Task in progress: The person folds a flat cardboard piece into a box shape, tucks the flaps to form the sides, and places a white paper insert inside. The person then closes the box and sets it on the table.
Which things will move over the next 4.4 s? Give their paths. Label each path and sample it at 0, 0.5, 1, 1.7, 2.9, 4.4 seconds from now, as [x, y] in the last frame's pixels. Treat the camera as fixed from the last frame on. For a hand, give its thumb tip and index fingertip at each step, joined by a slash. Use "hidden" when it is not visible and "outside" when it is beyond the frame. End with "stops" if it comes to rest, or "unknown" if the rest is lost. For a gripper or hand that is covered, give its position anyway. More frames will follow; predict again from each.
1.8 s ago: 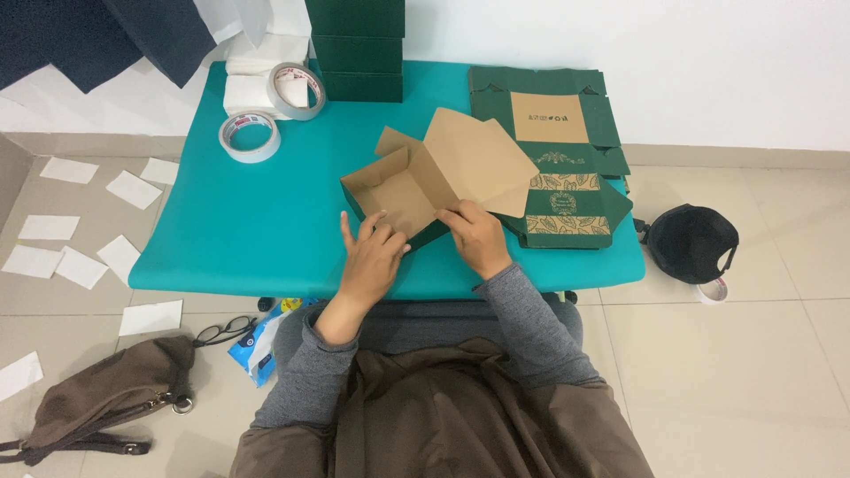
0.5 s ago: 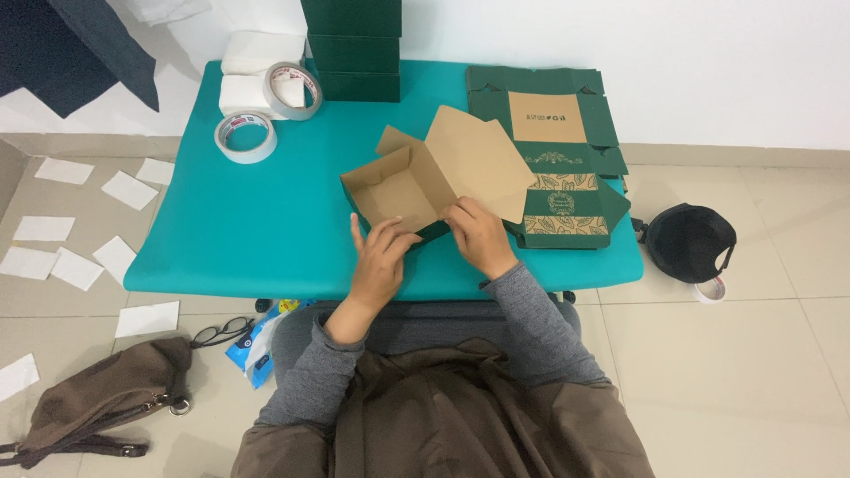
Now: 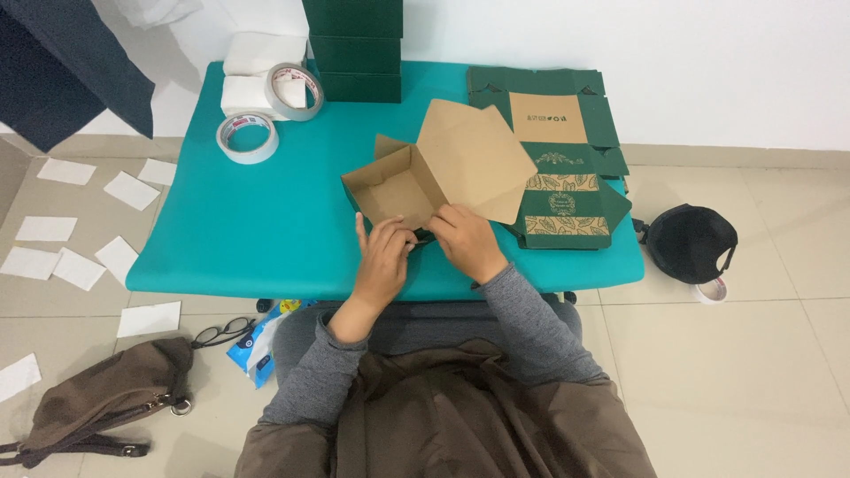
green and brown cardboard box: [414, 190] [413, 187] [406, 207] [401, 197] stops
left hand: [413, 242]/[415, 244] [415, 242]/[404, 226] [323, 228]/[353, 207] [380, 231]/[374, 224] [390, 227]/[384, 225] [394, 229]/[387, 230]
right hand: [432, 226]/[433, 230] [429, 228]/[433, 232] [471, 210]/[447, 206] [415, 245]/[409, 231] [427, 237]/[417, 226] [423, 246]/[420, 240]

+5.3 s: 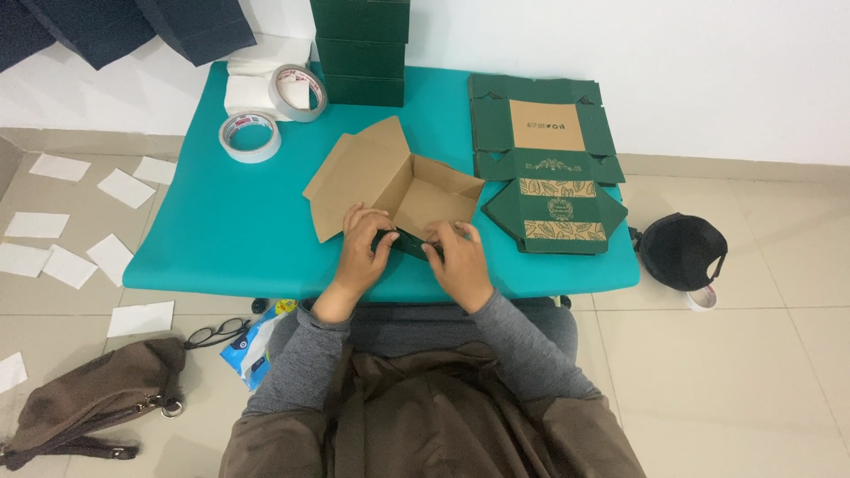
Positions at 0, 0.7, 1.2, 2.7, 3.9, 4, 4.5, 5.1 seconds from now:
left hand: [397, 230]/[392, 232] [400, 233]/[399, 233] [399, 232]/[404, 224] [404, 243]/[408, 232] [411, 235]/[410, 233] [412, 236]/[409, 236] [415, 235]/[414, 230] [416, 233]/[410, 227]
right hand: [427, 245]/[426, 236] [425, 237]/[410, 227] [412, 236]/[414, 233] [410, 236]/[412, 237] [441, 248]/[438, 233] [440, 248]/[437, 234] [423, 234]/[419, 228] [428, 227]/[412, 219]

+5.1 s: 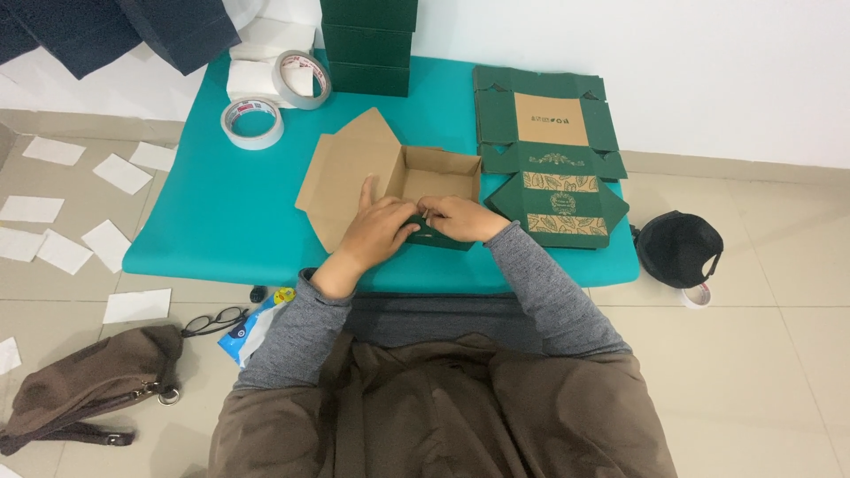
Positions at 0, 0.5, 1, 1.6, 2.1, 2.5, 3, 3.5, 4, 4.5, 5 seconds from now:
left hand: [418, 226]/[413, 219] [426, 241]/[414, 220] [413, 222]/[420, 222] [423, 222]/[417, 226] [423, 225]/[424, 227] [423, 223]/[428, 220] [420, 223]/[428, 220] [427, 223]/[426, 224] [386, 251]/[387, 246] [328, 161]/[337, 159] [372, 174]/[363, 157]
right hand: [430, 220]/[414, 211] [429, 217]/[421, 218] [451, 233]/[446, 227] [452, 230]/[448, 231] [451, 229]/[448, 230] [451, 229]/[447, 228] [449, 228]/[448, 227] [452, 231]/[441, 222] [429, 234]/[425, 218] [488, 144]/[482, 137] [455, 151]/[470, 132]

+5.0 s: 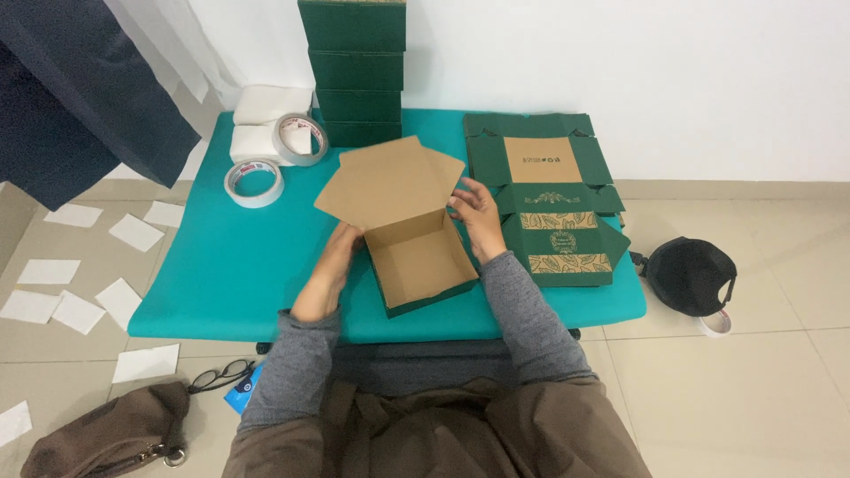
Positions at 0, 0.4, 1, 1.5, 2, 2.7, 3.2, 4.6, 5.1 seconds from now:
green and brown cardboard box: [410, 236] [409, 239] [412, 242] [416, 245] [407, 243] [420, 250] [421, 258] [413, 239] [416, 267]
left hand: [368, 225]/[360, 208] [379, 218]/[377, 210] [392, 212]/[388, 224] [363, 216]/[368, 213] [379, 159]/[385, 159] [375, 160]/[388, 164] [402, 171]/[392, 148] [364, 203]/[350, 168] [362, 274]/[361, 239]
right hand: [449, 198]/[463, 179] [436, 206]/[445, 187] [450, 150]/[452, 162] [455, 150]/[452, 167] [449, 152]/[451, 171] [442, 152]/[436, 158] [414, 165]/[419, 169] [464, 200]/[464, 164] [469, 265]/[460, 231]

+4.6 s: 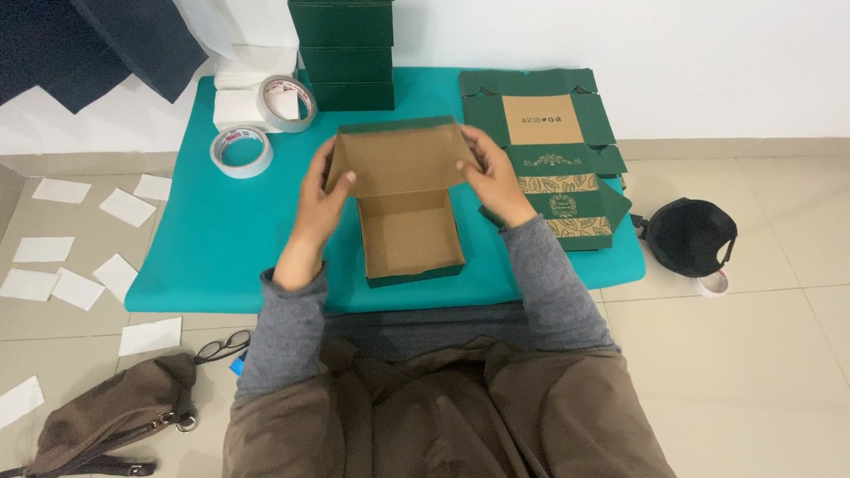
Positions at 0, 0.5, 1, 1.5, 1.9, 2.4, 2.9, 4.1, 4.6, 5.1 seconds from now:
green and brown cardboard box: [406, 207] [410, 236] [403, 204] [410, 195] stops
white paper insert: [246, 108] [246, 108] [246, 108] [246, 108] [246, 108] [246, 108] [243, 107] [185, 43] [396, 188] [407, 221]
left hand: [354, 170]/[337, 134] [355, 244]/[352, 209] [333, 184]/[335, 162] [225, 120]/[225, 115] [226, 121]/[223, 119] [218, 118]/[210, 119] [224, 123]/[213, 126] [180, 72]/[168, 64] [381, 204]/[389, 192] [381, 223]/[387, 217]
right hand: [458, 164]/[457, 126] [465, 232]/[454, 197] [464, 161]/[462, 158] [467, 151]/[463, 147] [468, 151]/[465, 161] [464, 153]/[463, 162] [466, 156]/[463, 162] [464, 157]/[464, 149] stops

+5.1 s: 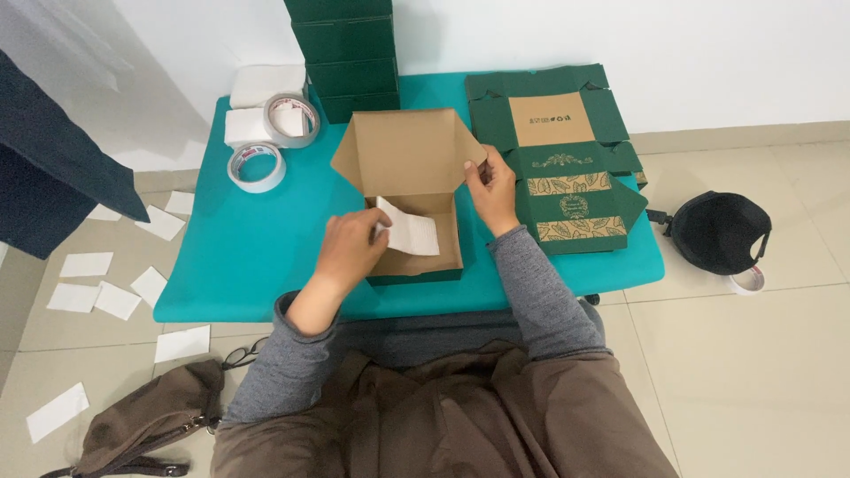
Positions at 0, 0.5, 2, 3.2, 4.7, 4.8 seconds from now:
green and brown cardboard box: [410, 204] [411, 210] [407, 205] [412, 235] stops
white paper insert: [408, 230] [414, 210] [410, 241] [412, 248] hidden hidden
left hand: [384, 233]/[390, 227] [380, 218]/[386, 211] [419, 293]/[375, 259] [352, 237]/[357, 215] [347, 254]/[358, 221] [347, 251]/[359, 222]
right hand: [471, 163]/[468, 151] [426, 220]/[411, 181] [419, 289]/[436, 241] [467, 232]/[463, 206] [459, 251]/[448, 225] [451, 258]/[446, 224]

